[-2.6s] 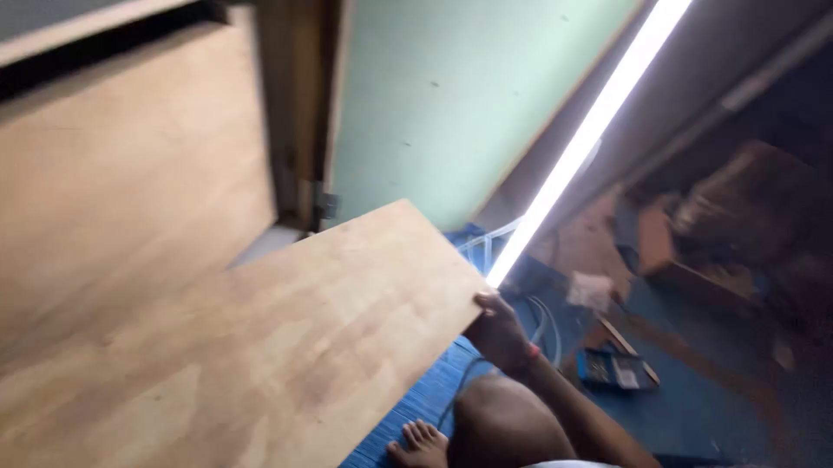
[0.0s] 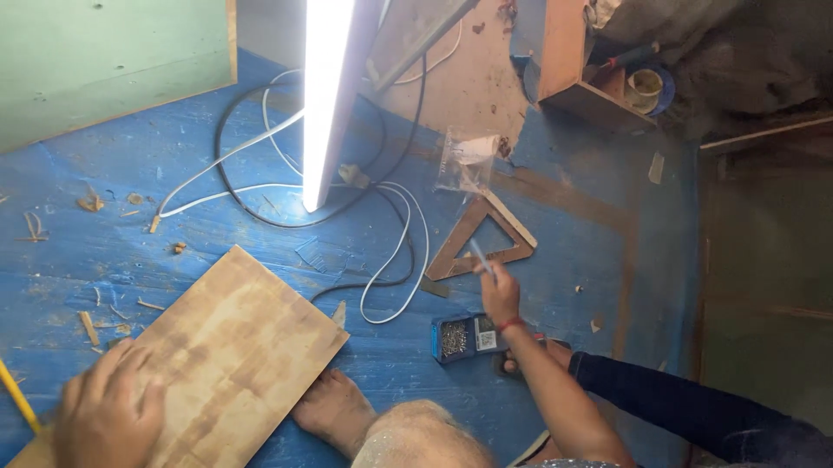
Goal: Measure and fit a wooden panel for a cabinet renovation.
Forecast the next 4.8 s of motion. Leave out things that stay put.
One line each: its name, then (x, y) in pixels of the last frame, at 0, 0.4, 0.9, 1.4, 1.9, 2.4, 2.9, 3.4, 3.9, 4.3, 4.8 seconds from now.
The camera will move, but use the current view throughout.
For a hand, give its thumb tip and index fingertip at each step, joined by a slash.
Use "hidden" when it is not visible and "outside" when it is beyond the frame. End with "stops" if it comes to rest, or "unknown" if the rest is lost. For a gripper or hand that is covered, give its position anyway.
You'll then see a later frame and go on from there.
wooden triangular set square: (482, 241) (492, 244) (316, 339) (212, 331) (226, 330) (230, 320) (233, 320) stops
light blue pen: (483, 259) (482, 224) (408, 363) (272, 308) (307, 306) (283, 302) (286, 302) (286, 302) (291, 301) (291, 300) (310, 270)
right hand: (482, 274)/(476, 276) (466, 246)/(477, 256) (385, 381)/(366, 362) (284, 316)/(280, 313) (308, 317)/(305, 298) (288, 339)/(292, 294) (290, 342)/(291, 295) (291, 350)/(294, 293) (294, 350)/(295, 293) (296, 348)/(293, 291) (318, 292)/(304, 277)

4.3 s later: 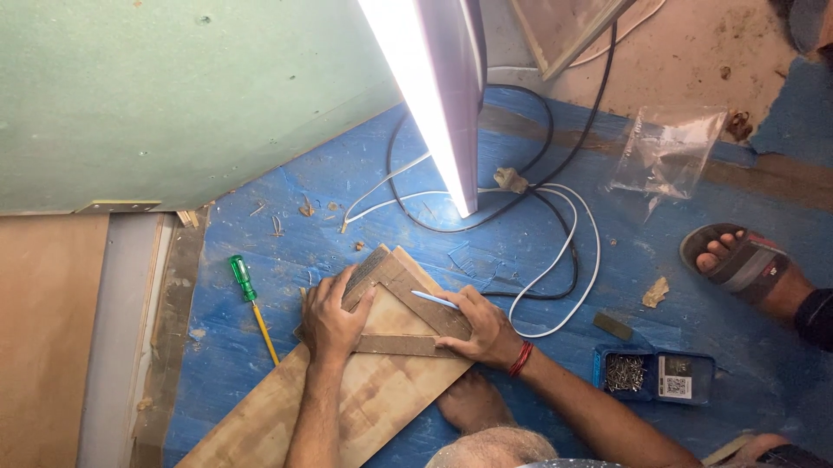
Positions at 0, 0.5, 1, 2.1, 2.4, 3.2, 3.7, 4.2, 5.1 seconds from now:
light blue pen: (436, 300) (454, 274) (459, 285) (439, 270) (433, 262) (516, 342) (508, 333) (433, 270) (501, 399)
right hand: (437, 345)/(438, 292) (460, 297)/(449, 280) (450, 310)/(446, 274) (429, 267)/(423, 262) (426, 263)/(420, 256) (508, 345)/(500, 336) (499, 338)/(491, 329) (430, 280)/(425, 269) (482, 412)/(489, 399)

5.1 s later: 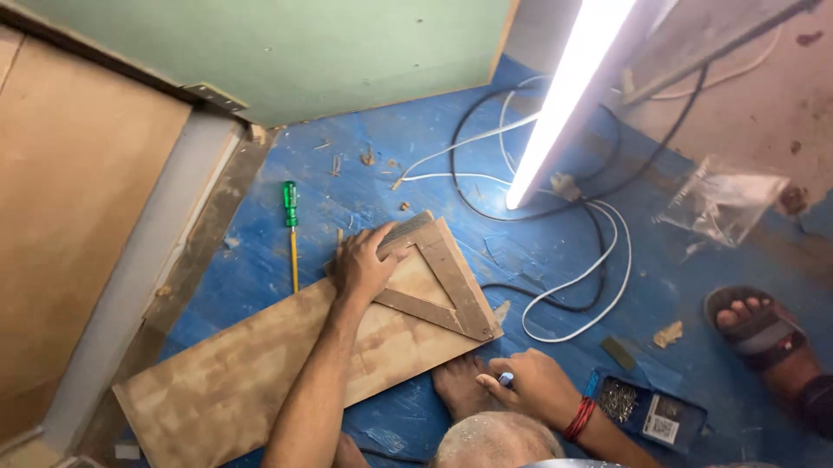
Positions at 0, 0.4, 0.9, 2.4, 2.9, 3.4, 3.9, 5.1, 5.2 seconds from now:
long plywood panel: (306, 358) (337, 341) (373, 313) (397, 349) (436, 328) (425, 344) stops
wooden triangular set square: (423, 276) (266, 293) (175, 464) (292, 396) (244, 438) (229, 427) (199, 430) (230, 404) (235, 401)
light blue pen: (505, 380) (490, 344) (513, 264) (602, 312) (622, 280) (293, 406) (208, 466) (251, 344) (257, 336)
left hand: (398, 249)/(385, 219) (245, 296)/(230, 271) outside (283, 416)/(272, 403) (209, 444)/(211, 423) (179, 431)/(210, 396) (195, 396)/(213, 359) (222, 442)/(185, 431) (217, 444)/(188, 432)
right hand: (484, 386)/(492, 378) (470, 362)/(483, 368) (498, 272)/(505, 260) (578, 313)/(576, 299) (594, 272)/(587, 264) (282, 422)/(277, 392) outside/(182, 449) (244, 362)/(248, 341) (252, 358)/(260, 337)

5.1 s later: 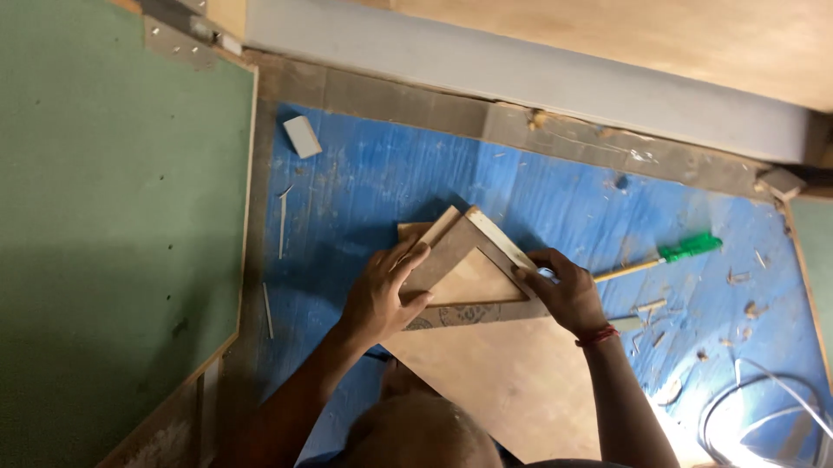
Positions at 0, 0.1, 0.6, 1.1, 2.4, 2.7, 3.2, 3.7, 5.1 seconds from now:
long plywood panel: (501, 371) (501, 371) (501, 371) (501, 371) (501, 371) (501, 371) (501, 371) (501, 371) (516, 384)
wooden triangular set square: (469, 276) (467, 275) (452, 270) (455, 274) (455, 276) (456, 277) stops
light blue pen: (547, 272) (547, 266) (536, 249) (540, 249) (539, 251) (539, 251) (539, 251) (537, 257) (556, 273)
left hand: (429, 293)/(420, 239) (423, 286)/(413, 237) (412, 247)/(413, 223) (410, 244)/(413, 224) (387, 255)/(394, 239) (390, 266)/(395, 257) (392, 268)/(396, 260) (367, 336)/(371, 339) (377, 324)/(383, 315)
right hand: (522, 272)/(532, 253) (520, 270)/(529, 256) (512, 254)/(509, 249) (515, 257)/(512, 254) (514, 259)/(514, 257) (515, 257)/(512, 254) (514, 259)/(512, 254) (509, 260)/(514, 254) (533, 281)/(535, 279)

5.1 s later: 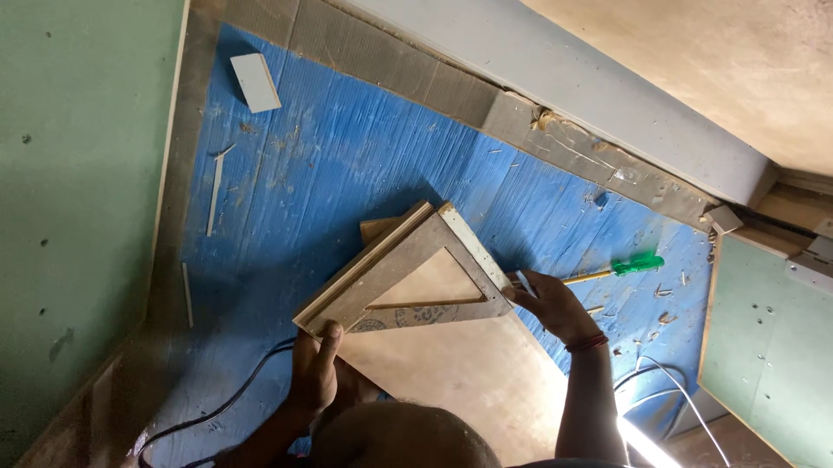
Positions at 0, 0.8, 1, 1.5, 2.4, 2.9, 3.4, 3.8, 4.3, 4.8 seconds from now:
long plywood panel: (456, 371) (457, 373) (458, 367) (458, 363) (445, 363) (427, 358) (432, 358) (447, 355) stops
light blue pen: (526, 285) (530, 239) (489, 206) (478, 206) (423, 237) (342, 272) (341, 271) (459, 180) (376, 243) (385, 227)
left hand: (333, 327)/(335, 310) (337, 328)/(337, 306) (337, 325)/(338, 303) (338, 322)/(338, 302) (339, 318)/(341, 296) (337, 318)/(343, 295) (339, 316)/(348, 300) stops
right hand: (504, 290)/(502, 285) (504, 252)/(500, 241) (470, 218)/(469, 210) (455, 222)/(464, 214) (418, 220)/(413, 233) (325, 283)/(329, 268) (332, 283)/(338, 273) (438, 193)/(435, 189) (368, 249)/(369, 234) (375, 241)/(376, 230)

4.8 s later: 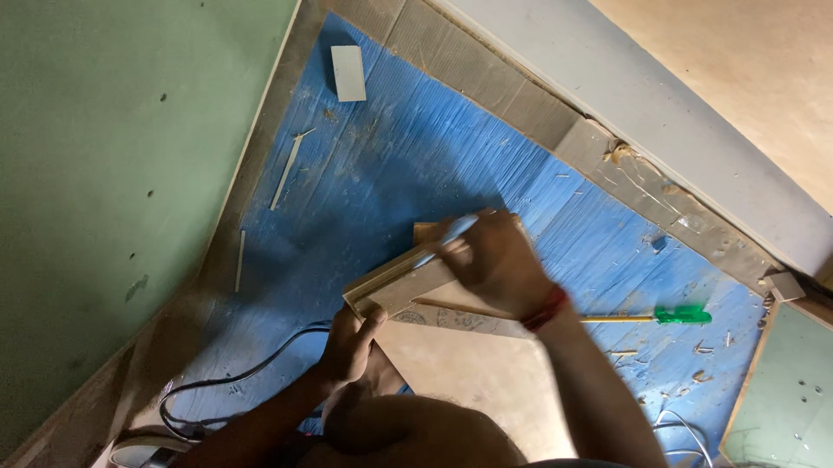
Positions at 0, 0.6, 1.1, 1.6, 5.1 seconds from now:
long plywood panel: (471, 374) (472, 373) (472, 372) (470, 380) (470, 304)
wooden triangular set square: (471, 290) (468, 290) (466, 287) (463, 281) (660, 363)
light blue pen: (445, 241) (435, 249) (469, 220) (556, 243) (616, 431)
right hand: (434, 252)/(435, 241) (426, 257)/(424, 245) (458, 234)/(456, 229) (550, 250)/(550, 242) (607, 444)/(601, 436)

